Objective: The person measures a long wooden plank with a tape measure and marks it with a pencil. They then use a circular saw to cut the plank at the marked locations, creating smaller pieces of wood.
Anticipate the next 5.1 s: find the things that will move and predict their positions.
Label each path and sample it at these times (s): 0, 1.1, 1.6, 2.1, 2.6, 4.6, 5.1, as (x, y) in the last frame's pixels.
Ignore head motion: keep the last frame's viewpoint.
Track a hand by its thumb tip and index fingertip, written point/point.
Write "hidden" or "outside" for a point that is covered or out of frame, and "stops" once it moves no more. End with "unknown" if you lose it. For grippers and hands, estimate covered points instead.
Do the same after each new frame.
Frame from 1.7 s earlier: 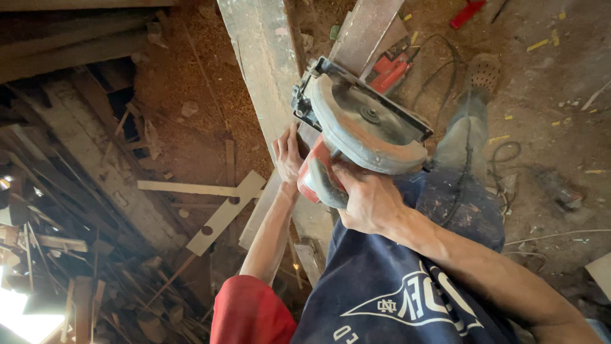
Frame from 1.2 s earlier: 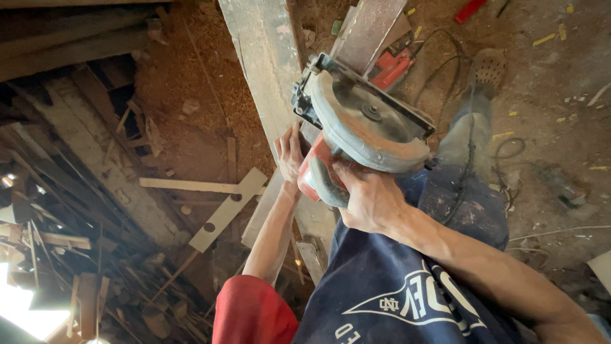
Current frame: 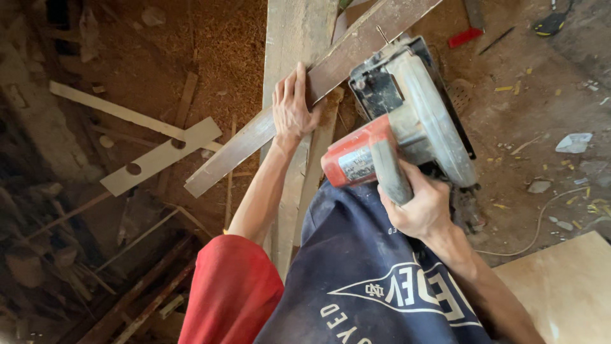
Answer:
circular saw: (401, 124) (489, 88) (474, 68) (461, 42) (457, 8) outside outside
medium reddish-brown plank: (310, 88) (330, 84) (325, 77) (316, 81) (313, 81) hidden hidden
left hand: (322, 102)/(298, 62) (315, 98)/(294, 66) (313, 100)/(295, 69) (319, 107)/(301, 72) (319, 108)/(308, 78) (468, 50)/(458, 45) (431, 47)/(423, 21)
right hand: (381, 185)/(393, 157) (353, 165)/(358, 126) (345, 156)/(349, 117) (339, 151)/(345, 107) (332, 139)/(340, 96) (511, 32)/(511, 33) (478, 67)/(483, 61)

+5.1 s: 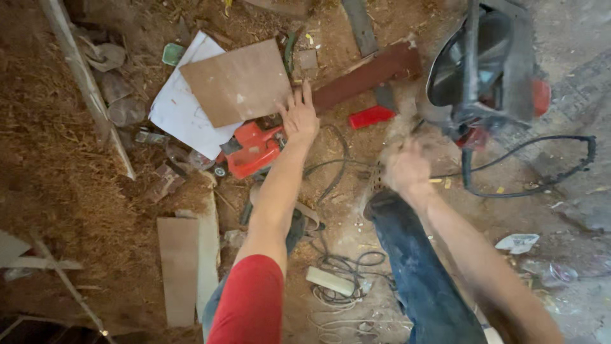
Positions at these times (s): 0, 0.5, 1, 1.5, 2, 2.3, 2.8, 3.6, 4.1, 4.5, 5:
short notched wood offcut: (361, 78) (361, 78) (367, 108) (353, 85) (363, 77) (345, 104) outside outside outside outside outside
left hand: (321, 123)/(304, 87) (288, 170)/(283, 167) (321, 198)/(318, 193) (316, 195)/(312, 187) (298, 202)/(295, 197) (288, 214)/(281, 202) outside outside outside outside outside
right hand: (386, 157)/(396, 144) (342, 186)/(347, 176) (347, 130)/(362, 129) (336, 131)/(358, 125) (332, 118)/(365, 103) (315, 196)/(343, 153) outside unknown

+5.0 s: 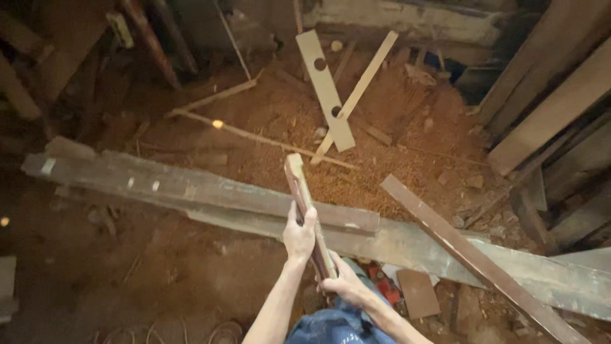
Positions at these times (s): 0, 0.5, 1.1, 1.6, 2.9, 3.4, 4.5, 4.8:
medium reddish-brown plank: (482, 263) (482, 263) (482, 263) (482, 263) (487, 268) outside (245, 316) (127, 319)
short notched wood offcut: (309, 218) (349, 83) hidden hidden hidden hidden hidden hidden
long reddish-brown plank: (205, 193) (205, 193) (243, 187) (199, 219) (404, 245) (420, 255) (330, 213) (330, 213)
left hand: (310, 212)/(294, 203) (288, 200)/(286, 197) (280, 202)/(255, 220) (256, 225)/(240, 222) (361, 269)/(367, 240) (374, 258)/(377, 227) (245, 283)/(246, 289) (175, 303)/(176, 307)
right hand: (325, 286)/(319, 257) (365, 152)/(366, 143) (330, 232)/(332, 200) (328, 276)/(326, 247) (476, 321)/(496, 310) outside (348, 317)/(338, 301) (229, 316)/(223, 298)

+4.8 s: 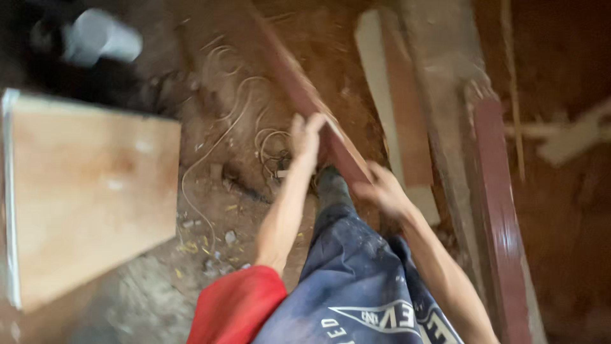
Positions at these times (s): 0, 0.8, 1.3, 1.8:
long reddish-brown plank: (501, 215) (495, 276) (489, 302) (481, 301)
left hand: (319, 117)/(310, 115) (482, 275)/(526, 266) (476, 266)/(504, 269) (473, 246)/(495, 253)
right hand: (355, 188)/(356, 164) (425, 273)/(424, 270) outside outside

